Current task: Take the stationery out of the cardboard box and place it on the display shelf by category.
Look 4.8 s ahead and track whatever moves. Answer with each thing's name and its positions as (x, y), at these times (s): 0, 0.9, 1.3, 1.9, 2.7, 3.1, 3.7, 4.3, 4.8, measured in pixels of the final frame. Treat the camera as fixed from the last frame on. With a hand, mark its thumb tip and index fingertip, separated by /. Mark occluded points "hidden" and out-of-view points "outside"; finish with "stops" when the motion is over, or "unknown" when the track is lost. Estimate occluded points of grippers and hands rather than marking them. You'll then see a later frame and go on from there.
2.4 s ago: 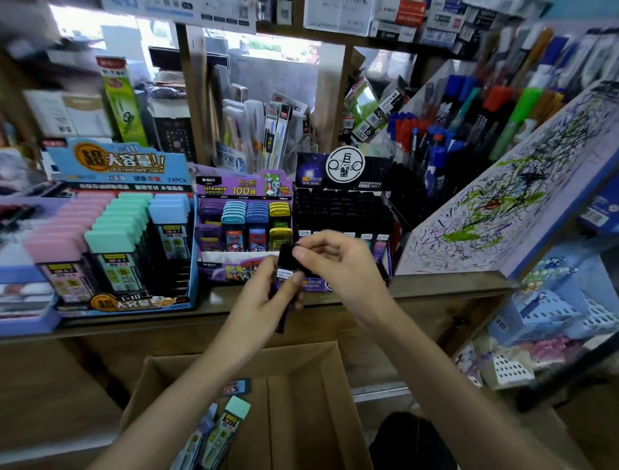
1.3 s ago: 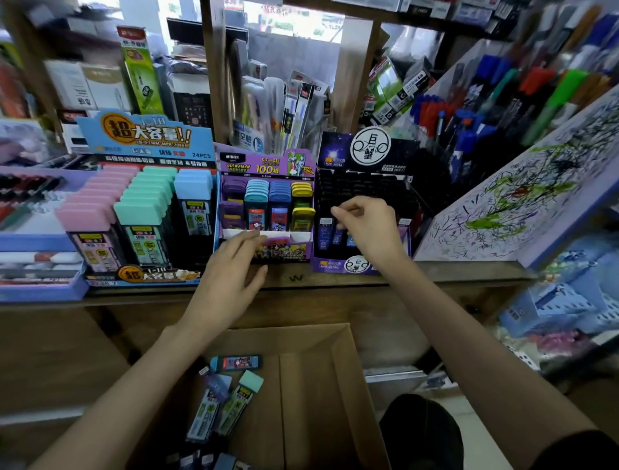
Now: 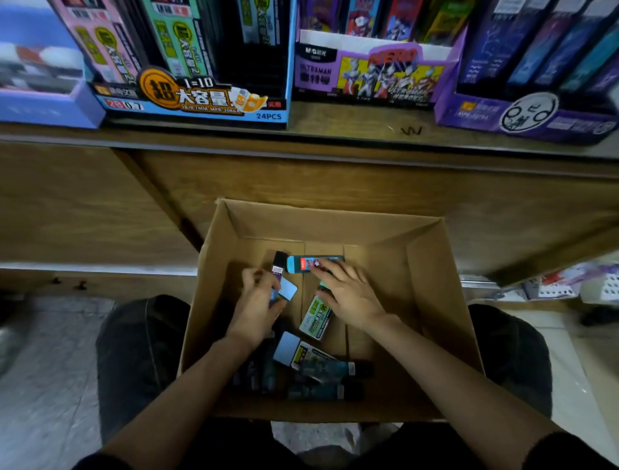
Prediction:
light blue Ultraman lead case: (314, 264) (370, 244) (407, 206) outside (364, 8) stops
purple-blue gradient lead tube with black cap: (277, 273) (278, 230) (302, 187) (240, 102) (243, 82) outside (545, 19) (514, 46) (519, 45)
wide lead case with light blue cap: (279, 298) (282, 287) (293, 261) (249, 205) (257, 214) (272, 213) (320, 203) (342, 208) (370, 117)
left hand: (284, 300)/(280, 289) (294, 251)/(291, 246) (320, 228)/(315, 208) (281, 162)/(280, 132) (301, 145)/(298, 113) (301, 139)/(302, 131) (342, 133)/(354, 123) (363, 132)/(371, 119) (386, 17)/(393, 3)
right hand: (316, 289)/(313, 262) (362, 230)/(374, 212) (411, 171)/(409, 165) outside (263, 8)/(273, 24) outside outside (536, 19)/(533, 21) (383, 48)/(375, 35)

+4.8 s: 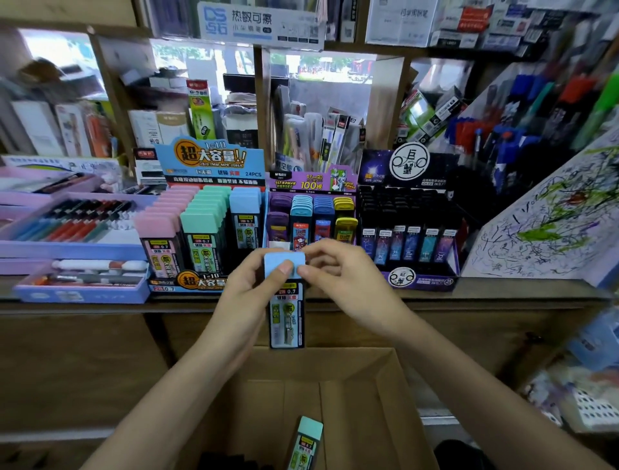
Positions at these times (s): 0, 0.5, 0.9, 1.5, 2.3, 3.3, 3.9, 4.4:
wide lead case with light blue cap: (285, 300) (253, 209) (244, 222) (248, 226) (244, 232) stops
dark teal-blue lead tube with black cap: hidden hidden hidden hidden hidden (250, 428) (250, 428) (272, 396)
violet lead tube with black cap: hidden hidden hidden hidden hidden (252, 425) (252, 425) (268, 406)
green lead tube with black cap: hidden hidden hidden hidden hidden (243, 421) (243, 421) (259, 402)
left hand: (290, 263)/(298, 252) (206, 293)/(200, 271) (203, 293)/(199, 269) (199, 294)/(199, 264) (193, 427)/(189, 399) (192, 424)/(189, 400) (244, 411)/(241, 397) (274, 414)/(267, 407)
right hand: (296, 267)/(292, 262) (268, 190)/(267, 185) (248, 202)/(248, 195) (256, 205)/(254, 198) outside outside (302, 423)/(299, 414) (275, 405)/(281, 402)

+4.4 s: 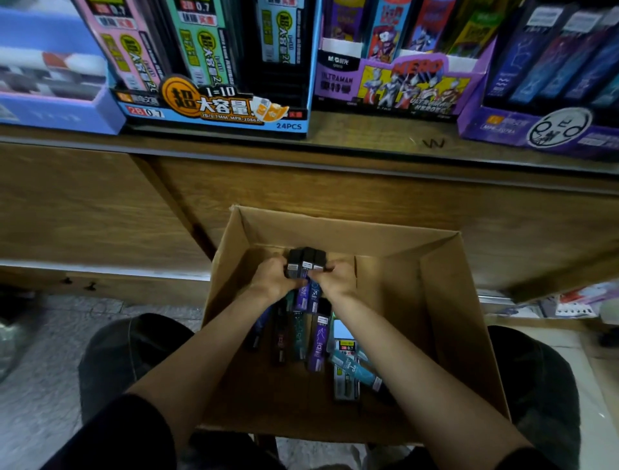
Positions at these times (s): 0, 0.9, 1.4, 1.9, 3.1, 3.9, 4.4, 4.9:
dark teal-blue lead tube with black cap: (316, 280) (397, 260) outside outside hidden (591, 59) stops
violet lead tube with black cap: (304, 280) (309, 249) (478, 110) (533, 43) outside outside outside outside
green lead tube with black cap: (292, 273) (288, 250) (409, 126) (446, 70) (602, 56) (546, 64) (525, 76) (542, 87)
left hand: (306, 282)/(298, 275) (304, 238)/(314, 228) (417, 128)/(429, 98) (449, 66)/(454, 54) outside (599, 45)/(524, 70) (575, 52)/(533, 70) (595, 61)/(569, 74)
right hand: (307, 274)/(314, 273) (379, 236)/(367, 229) outside outside outside outside outside outside

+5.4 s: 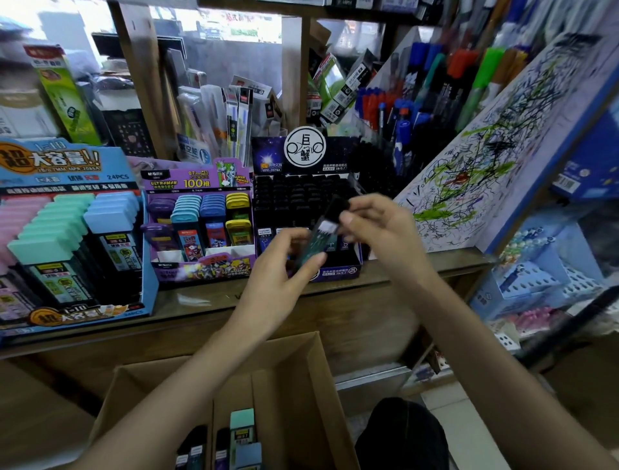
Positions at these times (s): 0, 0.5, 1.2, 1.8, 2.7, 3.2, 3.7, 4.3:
green lead tube with black cap: (322, 235) (341, 232) (332, 241) stops
turquoise lead tube with black cap: outside outside outside outside (263, 464) (267, 444) (251, 400) (281, 385)
turquoise lead tube with black cap: outside outside outside outside (247, 463) (249, 438) (226, 392) (250, 366)
dark red lead tube with black cap: (177, 463) (177, 463) (177, 463) (177, 463) outside (185, 449) (223, 369) (243, 337)
royal blue lead tube with black cap: (163, 453) (163, 453) (163, 453) (163, 453) (184, 457) (188, 445) (224, 364) (237, 328)
left hand: (323, 256)/(318, 239) (295, 279)/(293, 256) (287, 282)/(292, 264) outside/(164, 451) outside/(174, 469) (198, 456)/(200, 458) (256, 369)/(256, 366) (269, 334)/(264, 324)
right hand: (340, 217)/(342, 209) (355, 209)/(356, 201) (340, 214)/(343, 215) outside/(283, 439) outside/(269, 464) (261, 453)/(266, 435) (251, 401)/(251, 384) (285, 381)/(285, 344)

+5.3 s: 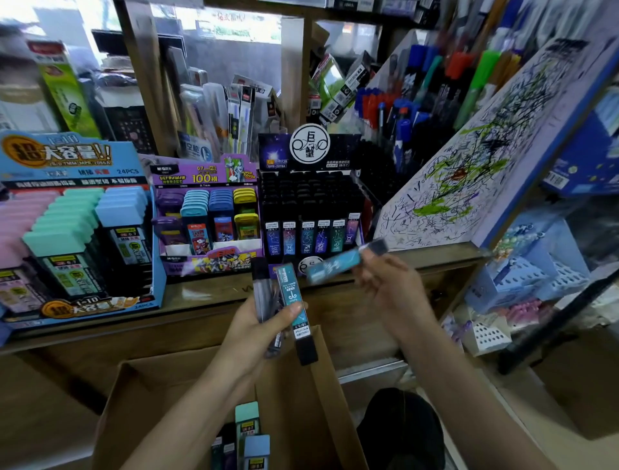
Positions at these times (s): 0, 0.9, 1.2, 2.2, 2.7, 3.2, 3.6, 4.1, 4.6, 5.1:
turquoise lead tube with black cap: (346, 262) (355, 231) (354, 232) hidden hidden hidden (354, 231) stops
turquoise lead tube with black cap: (295, 313) (271, 294) (271, 292) (305, 233) (279, 236) (273, 243) stops
dark red lead tube with black cap: (275, 305) (250, 288) (249, 287) (210, 293) (197, 306) (200, 304) (240, 297) (302, 225) (292, 239) (292, 240)
royal blue lead tube with black cap: (263, 298) (237, 281) (235, 282) (189, 289) (176, 302) (177, 299) (219, 295) (204, 305) (229, 301) (291, 255)
left hand: (302, 309)/(296, 289) (275, 287)/(274, 280) (272, 284)/(270, 277) (219, 285)/(225, 278) (203, 300)/(212, 293) (206, 296)/(215, 297) (236, 289)/(254, 291) (201, 279)/(233, 285) (231, 293)/(237, 283) (292, 253)/(291, 241)
right hand: (365, 256)/(361, 256) (355, 223)/(361, 220) (359, 219)/(370, 229) (313, 211)/(308, 207) (276, 221)/(273, 210) (274, 218)/(284, 199) (245, 262)/(241, 276) (310, 208)/(305, 202) (295, 221)/(297, 222) (300, 237)/(300, 240)

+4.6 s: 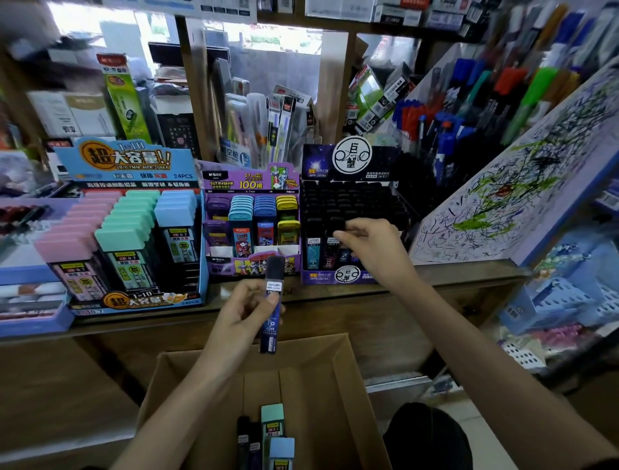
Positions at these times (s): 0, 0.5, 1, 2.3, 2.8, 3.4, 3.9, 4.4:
wide lead case with light blue cap: (280, 456) (280, 456) (280, 456) (280, 456) (280, 456) (303, 469) (296, 465) (315, 398)
royal blue lead tube with black cap: (272, 304) (333, 264) (354, 243) (349, 248) stops
pair of purple and green lead tubes: (250, 445) (250, 445) (250, 445) (250, 445) (250, 445) (249, 454) (252, 446) (256, 401)
left hand: (275, 297)/(279, 288) (335, 262)/(335, 250) (329, 230)/(334, 207) (293, 273)/(295, 258) (246, 451)/(237, 434) (264, 459)/(232, 439) (261, 454)/(253, 453) (268, 397)/(265, 394)
right hand: (335, 231)/(336, 231) (343, 247)/(343, 250) (358, 233)/(354, 224) (349, 278)/(351, 271) (295, 433)/(299, 437) (305, 461)/(319, 445) (294, 458)/(308, 442) (319, 383)/(321, 376)

